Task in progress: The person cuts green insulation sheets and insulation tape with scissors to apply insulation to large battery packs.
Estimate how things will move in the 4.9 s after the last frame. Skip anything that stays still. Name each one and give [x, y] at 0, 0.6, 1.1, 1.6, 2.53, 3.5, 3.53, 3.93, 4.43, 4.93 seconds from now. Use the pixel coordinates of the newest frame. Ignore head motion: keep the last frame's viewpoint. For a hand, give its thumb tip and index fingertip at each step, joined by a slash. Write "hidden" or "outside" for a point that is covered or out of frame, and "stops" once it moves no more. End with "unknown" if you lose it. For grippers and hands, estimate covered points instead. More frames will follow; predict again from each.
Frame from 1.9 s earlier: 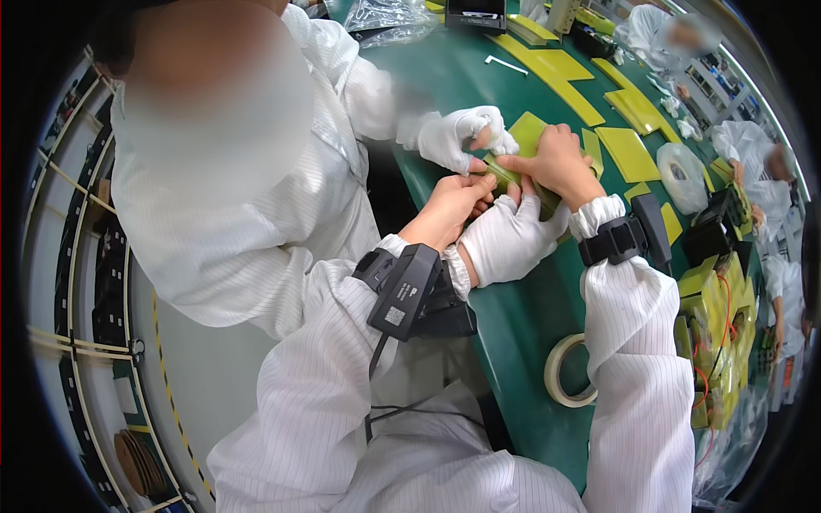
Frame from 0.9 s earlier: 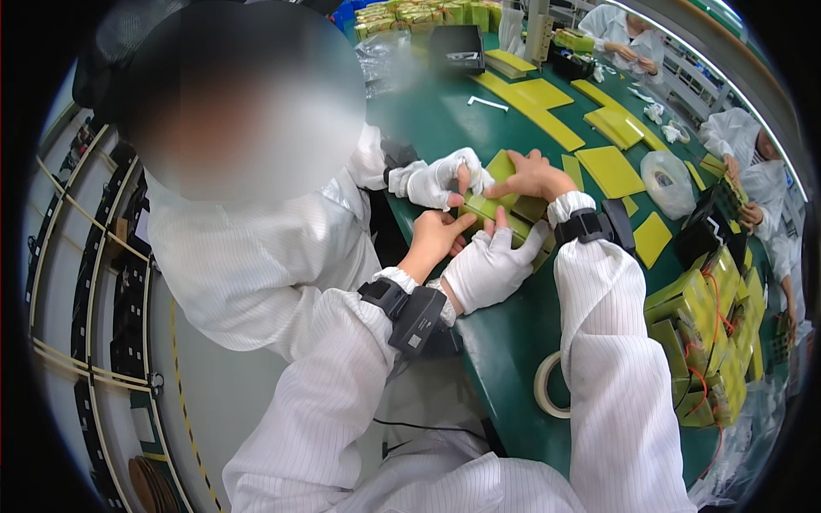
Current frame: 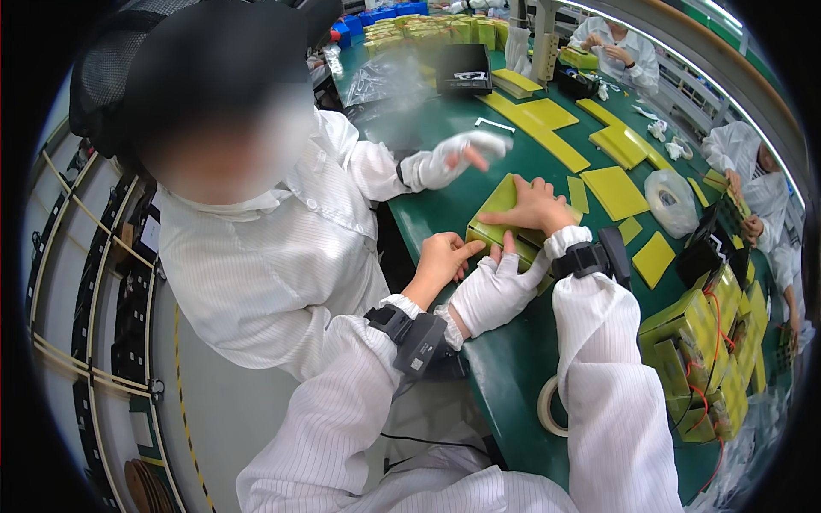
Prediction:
black-handled scissors: hidden [599, 497] [599, 497] outside [662, 506] outside outside outside outside outside
roll of clear tape: [558, 407] [558, 407] [558, 407] [558, 388] [578, 263] stops
C-shaped white tape strip: hidden [618, 293] [618, 293] [618, 293] [618, 293] [618, 293] [618, 293] [618, 293] [618, 293] [635, 340]
left hand: [483, 243]/[466, 257] [473, 248]/[464, 254] [535, 444]/[553, 424] [542, 424]/[553, 414] [607, 329]/[612, 317] [606, 315]/[611, 308] [604, 314]/[610, 306] [595, 313]/[597, 309] [617, 281]/[626, 267] [638, 314]/[634, 311]
right hand: [484, 231]/[517, 179] [579, 222]/[607, 192] outside outside outside outside outside outside outside outside/[615, 502]

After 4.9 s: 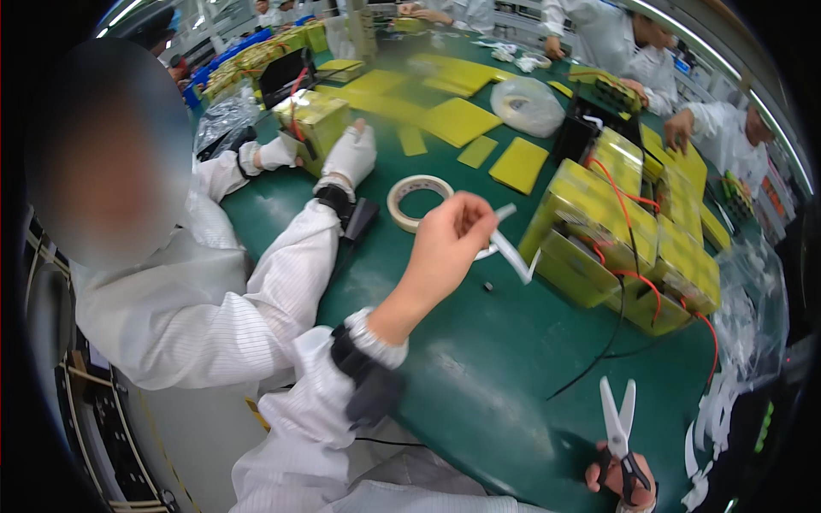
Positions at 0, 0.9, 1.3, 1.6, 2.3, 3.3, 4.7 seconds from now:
black-handled scissors: [620, 446] [525, 399] [527, 399] [541, 403] [527, 408] [521, 404] [520, 403]
C-shaped white tape strip: [509, 253] [490, 411] [490, 410] [491, 409] [494, 414] [490, 399] [488, 402]
left hand: [494, 223]/[489, 222] [481, 364]/[483, 360] [484, 368]/[481, 366] [483, 367]/[483, 364] [485, 375]/[484, 372] [496, 370]/[491, 362] [487, 365]/[481, 359]
right hand: [642, 489]/[602, 434] [512, 483]/[537, 393] [516, 457]/[537, 395] [536, 473]/[541, 395] [522, 473]/[530, 411] [552, 461]/[516, 411] [586, 430]/[507, 421]

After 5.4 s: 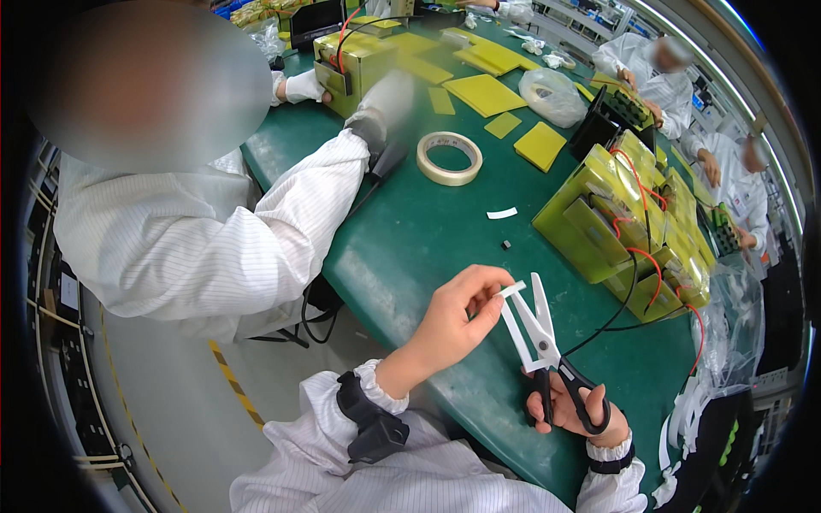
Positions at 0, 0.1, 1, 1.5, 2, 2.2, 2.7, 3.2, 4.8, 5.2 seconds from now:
black-handled scissors: [549, 353] [551, 352] [540, 358] [531, 361] [529, 355] [558, 357] [548, 355] hidden [584, 335] [560, 343]
C-shaped white tape strip: [516, 333] [518, 338] [514, 340] [479, 356] [477, 346] [500, 348] [483, 340] [503, 349] [491, 337] [493, 345]
left hand: [501, 299]/[506, 289] [504, 306]/[511, 300] [518, 314]/[512, 300] [517, 314]/[515, 306] [514, 305]/[514, 298] [533, 306]/[531, 299] [514, 299]/[512, 291] [521, 315]/[515, 305] [495, 289]/[490, 295] [504, 300]/[498, 303]
right hand: [610, 384]/[529, 385] [603, 388]/[531, 384] [591, 395]/[523, 382] [567, 415]/[520, 376] [558, 422]/[523, 365] [595, 403]/[544, 364] [608, 392]/[529, 371] unknown

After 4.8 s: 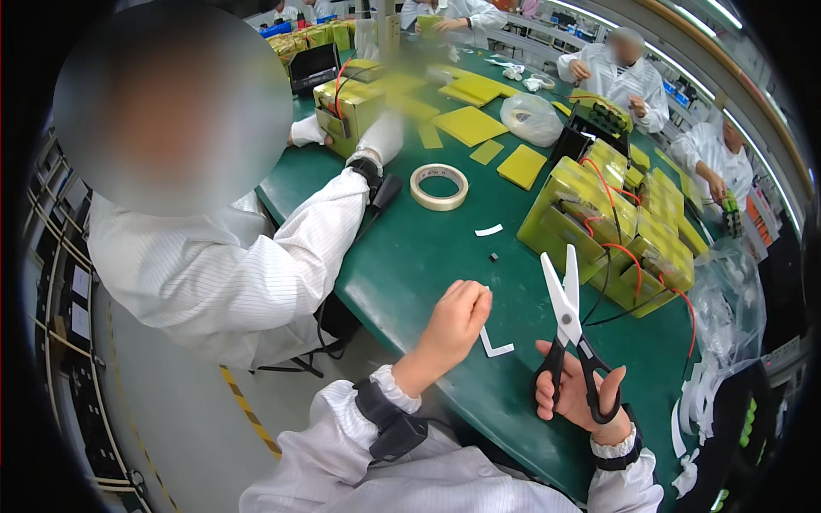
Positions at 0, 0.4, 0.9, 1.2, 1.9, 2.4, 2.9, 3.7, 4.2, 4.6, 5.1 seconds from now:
black-handled scissors: [568, 326] [549, 337] [492, 329] [431, 300] [443, 307] [442, 308] [424, 332] [435, 395] stops
C-shaped white tape strip: [486, 340] [489, 347] [478, 305] [477, 315] stops
small yellow-green insulation sheet: [486, 151] [486, 151] [486, 151] [486, 151] [486, 151] [480, 158] [395, 146] [456, 381] [455, 379] [457, 366] [460, 374]
left hand: [486, 296]/[482, 302] [494, 304]/[489, 308] [476, 339]/[491, 334] [431, 310]/[437, 315] [440, 317]/[451, 314] [440, 318]/[451, 313] [418, 331]/[428, 347] [431, 394]/[434, 413] [428, 397]/[428, 415] stops
right hand: [631, 364]/[536, 345] [605, 374]/[526, 351] [488, 384]/[471, 377] [491, 215]/[504, 218] [463, 158]/[488, 160] [488, 170]/[494, 164] [468, 180]/[472, 171] [486, 407]/[457, 382] [487, 410]/[455, 380] [488, 404]/[459, 370] [489, 407]/[463, 374]

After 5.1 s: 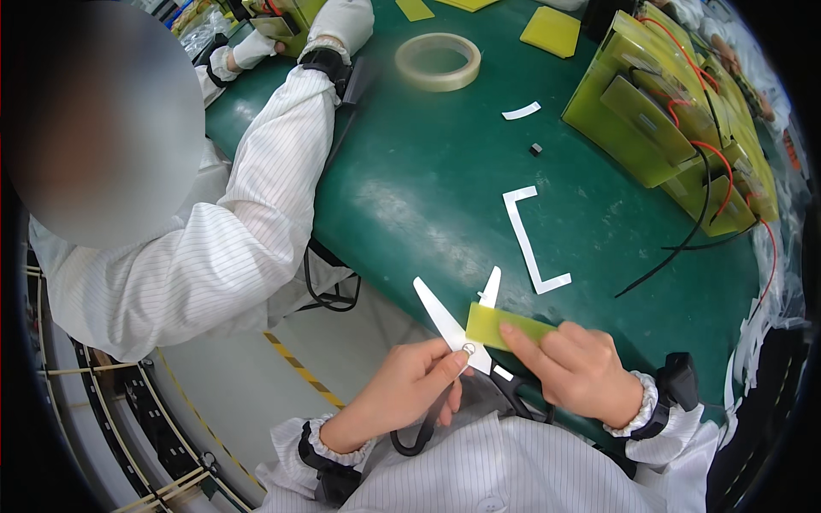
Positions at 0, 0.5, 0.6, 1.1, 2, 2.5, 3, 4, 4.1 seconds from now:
black-handled scissors: [472, 353] [477, 352] [476, 351] [471, 350] [471, 347] [452, 348] [451, 348] stops
small yellow-green insulation sheet: [507, 330] [511, 337] [512, 332] [537, 295] [532, 294] [549, 306] [553, 301] [538, 304] [535, 303]
left hand: [463, 354]/[467, 375] [465, 351]/[467, 373] [466, 351]/[469, 372] [464, 350]/[466, 372] [464, 349]/[467, 371] [447, 346]/[451, 364] [448, 343]/[450, 366] [442, 349]/[447, 370] [443, 350]/[448, 370]
right hand: [544, 363]/[511, 328] [551, 366]/[512, 331] [553, 363]/[511, 328] [557, 307]/[544, 284] [554, 301]/[541, 268] [539, 307]/[528, 270] [536, 302]/[523, 266] [530, 302]/[516, 270] [531, 301]/[517, 270]

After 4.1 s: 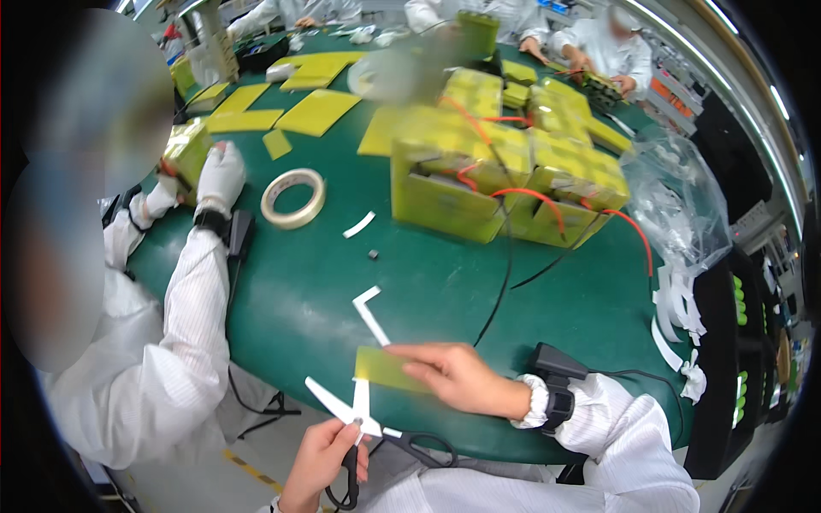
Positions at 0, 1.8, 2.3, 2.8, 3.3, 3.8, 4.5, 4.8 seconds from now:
black-handled scissors: [361, 425] hidden hidden [378, 417] [375, 415] [380, 415] stops
small yellow-green insulation sheet: [390, 369] [401, 367] [403, 366] [406, 360] [401, 358] [448, 306] [422, 316] [422, 316]
right hand: [409, 368]/[391, 347] [425, 362]/[407, 342] [427, 360]/[409, 345] [429, 358]/[408, 341] [429, 350]/[408, 332] [465, 305]/[462, 280] [392, 375]/[381, 367] [387, 373]/[379, 366]

